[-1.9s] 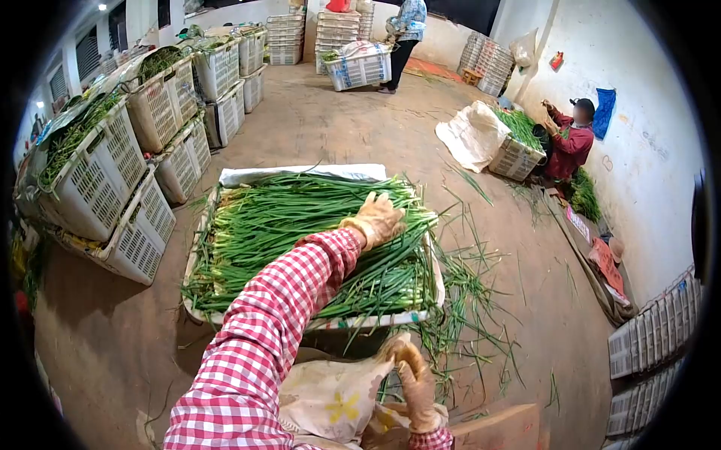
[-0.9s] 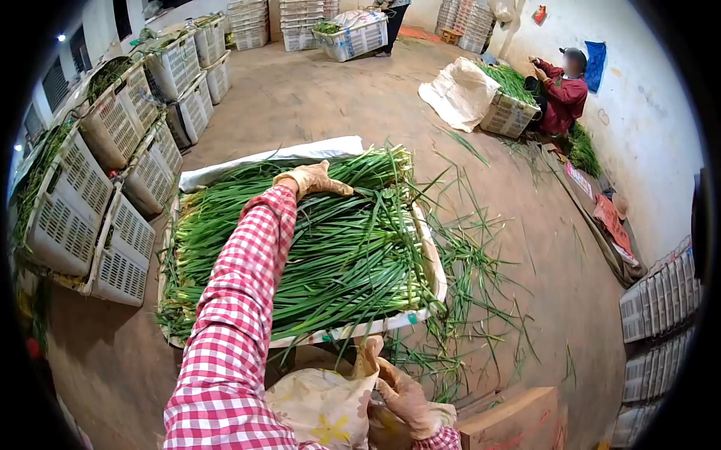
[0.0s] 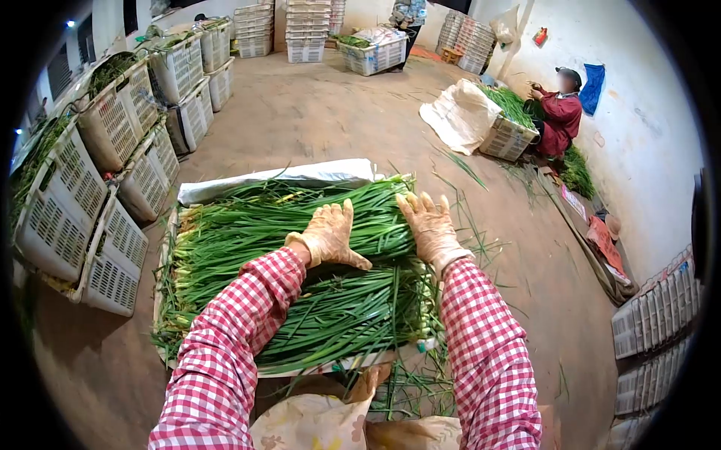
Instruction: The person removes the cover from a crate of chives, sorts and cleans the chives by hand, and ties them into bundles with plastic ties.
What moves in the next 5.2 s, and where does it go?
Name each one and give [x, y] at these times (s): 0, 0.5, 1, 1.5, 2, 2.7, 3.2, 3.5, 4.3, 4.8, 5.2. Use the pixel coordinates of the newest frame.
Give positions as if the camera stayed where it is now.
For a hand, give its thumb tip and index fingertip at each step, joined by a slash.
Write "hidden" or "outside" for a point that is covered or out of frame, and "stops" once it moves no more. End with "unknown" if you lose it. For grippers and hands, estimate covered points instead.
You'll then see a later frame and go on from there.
bunch of green chives: hidden hidden [359, 302] [353, 321] [359, 316] [344, 281] [320, 312] hidden [411, 445] outside outside
left hand: [365, 269]/[345, 200] [365, 192]/[349, 196] [384, 288]/[355, 249] [369, 381]/[389, 342] [387, 350]/[396, 312] [366, 295]/[367, 260] [342, 316]/[350, 276] unknown
right hand: [424, 235]/[400, 196] [417, 243]/[411, 212] [425, 308]/[427, 281] [425, 278]/[422, 253] [435, 310]/[436, 283] [465, 319]/[470, 299] [328, 322]/[316, 282] unknown

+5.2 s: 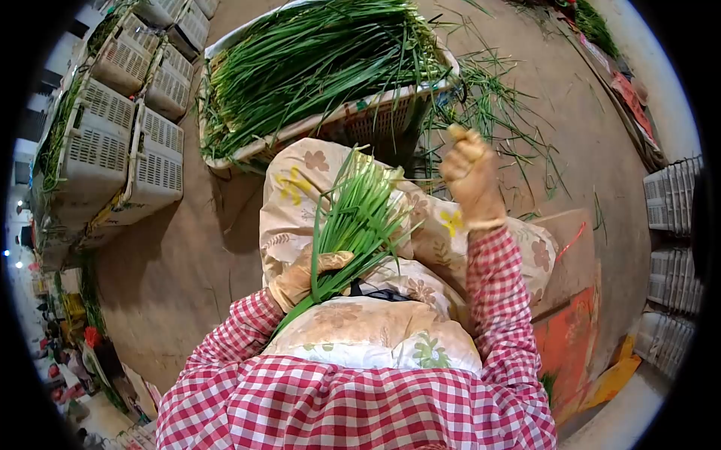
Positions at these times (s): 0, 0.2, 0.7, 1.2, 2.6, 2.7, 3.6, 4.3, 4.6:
left hand: [344, 254]/[357, 251] [342, 257]/[349, 250] [346, 242]/[351, 227] [358, 254]/[352, 226] [306, 229]/[331, 231] [305, 230]/[329, 232] [316, 228]/[347, 232] [310, 231]/[339, 234] [308, 229]/[337, 231]
right hand: [476, 129]/[461, 129] [544, 115]/[535, 108] [368, 237]/[370, 252] [397, 189]/[397, 192] [480, 141]/[467, 145] [497, 149]/[504, 137] [416, 186]/[416, 189] [422, 183]/[419, 186] [476, 159]/[479, 163]

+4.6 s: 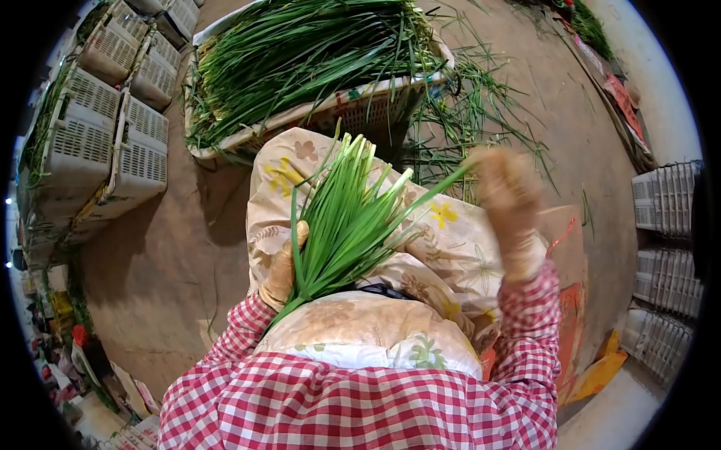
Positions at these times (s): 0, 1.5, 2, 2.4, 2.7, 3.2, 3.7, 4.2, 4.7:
bunch of green chives: [340, 225] [343, 229] [365, 240] [368, 242] [344, 236] [409, 200] [377, 219] [363, 219] [366, 219]
left hand: [299, 222]/[328, 224] [329, 240]/[349, 226] [361, 267]/[370, 238] [338, 255]/[361, 240] [310, 235]/[336, 229] [398, 255]/[399, 198] [350, 250]/[371, 248] [344, 259]/[359, 243] [347, 263]/[358, 246]
right hand: [477, 153]/[479, 157] [379, 225]/[386, 223] [395, 209]/[382, 181] [412, 156]/[414, 153] [509, 152]/[511, 156] [418, 169]/[382, 155] [414, 180]/[415, 152] [411, 204]/[423, 188] [510, 136]/[492, 135]

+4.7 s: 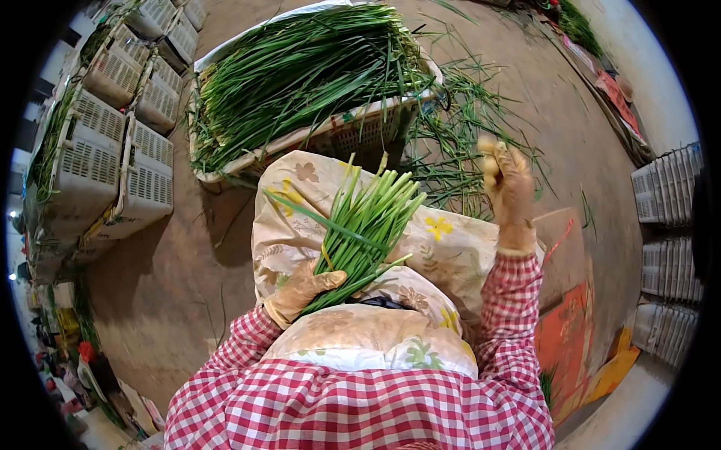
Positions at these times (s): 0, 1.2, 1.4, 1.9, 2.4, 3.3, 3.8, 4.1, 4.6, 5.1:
bunch of green chives: [360, 234] [339, 232] [355, 239] [358, 234] [360, 234] [344, 225] [336, 201] [329, 214] [342, 233] [334, 226]
left hand: [344, 276]/[356, 260] [334, 255]/[346, 242] [344, 262]/[352, 249] [337, 264]/[351, 252] [356, 275]/[359, 244] [313, 249]/[326, 231] [280, 236]/[320, 221] [291, 256]/[332, 239] [298, 270]/[337, 253] [297, 255]/[333, 246]
right hand: [492, 146]/[476, 147] [361, 242]/[375, 237] [375, 249]/[382, 253] [482, 168]/[479, 171] [421, 149]/[427, 124] [385, 218]/[393, 167] [316, 288]/[281, 267] [501, 138]/[499, 109] [398, 178]/[397, 187] [564, 128]/[555, 112]

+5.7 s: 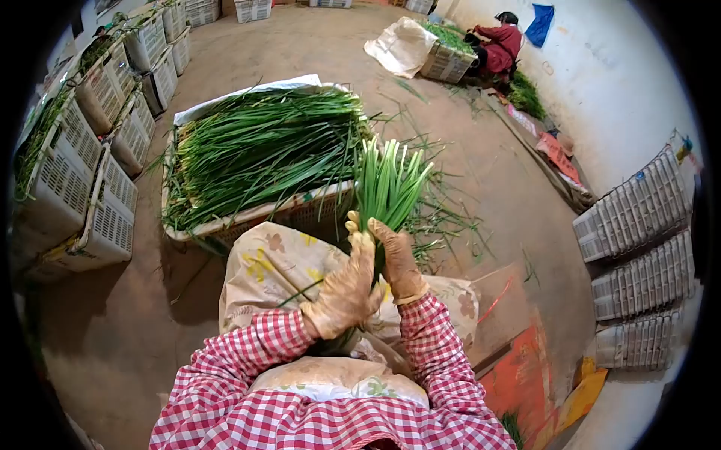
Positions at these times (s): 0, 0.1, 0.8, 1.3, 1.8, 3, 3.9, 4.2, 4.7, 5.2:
bunch of green chives: [381, 219] [405, 219] [340, 267] [267, 143] [483, 233] [510, 349] [519, 353] [498, 317] [499, 310] [499, 310]
few loose chive stalks: hidden hidden [339, 317] [339, 317] [339, 317] [368, 262] [358, 263] [404, 234] [492, 292] hidden
left hand: [377, 287]/[367, 235] [379, 321]/[387, 270] [306, 200]/[350, 182] outside [481, 107]/[535, 82] [385, 226]/[380, 229] [374, 219]/[372, 226] [406, 178]/[405, 181] [484, 245]/[486, 239] [402, 200]/[408, 201]
right hand: [374, 218]/[360, 215] [399, 205]/[386, 203] [365, 286]/[322, 288] [427, 221]/[438, 207] [454, 172]/[466, 119] [508, 343]/[511, 330] [516, 338]/[517, 333] [475, 312]/[501, 291] [470, 309]/[484, 281] [507, 310]/[511, 304]

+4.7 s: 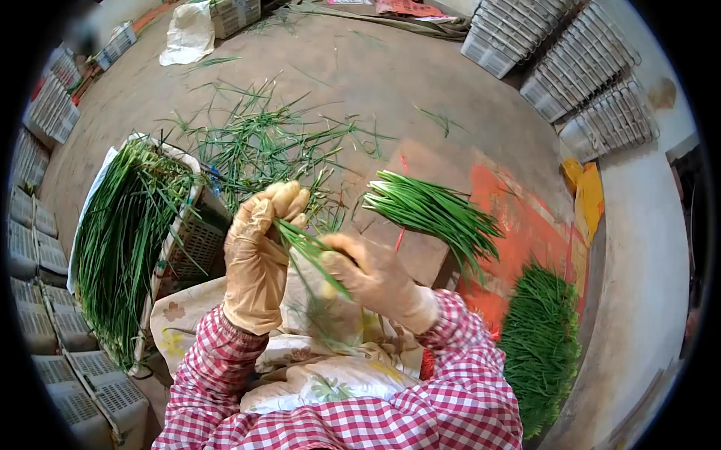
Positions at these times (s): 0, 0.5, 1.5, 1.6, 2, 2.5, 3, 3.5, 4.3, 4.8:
bunch of green chives: hidden hidden hidden hidden hidden hidden hidden [111, 213] [91, 196] [73, 213]
left hand: [259, 205]/[271, 187] [172, 229]/[184, 216] [120, 171]/[103, 168] [120, 172]/[104, 175] [131, 185]/[118, 187] [116, 175]/[112, 184] [121, 182]/[98, 168] [141, 208]/[112, 188] [93, 197]/[94, 189] [74, 212]/[78, 203]
right hand: [320, 287]/[321, 230] [434, 193]/[433, 183] [262, 208]/[263, 193] [253, 207]/[253, 191] [222, 217]/[219, 205] [214, 221]/[208, 207] [162, 212]/[152, 198] [179, 216]/[172, 202] [184, 198]/[177, 184] [97, 193]/[105, 170]

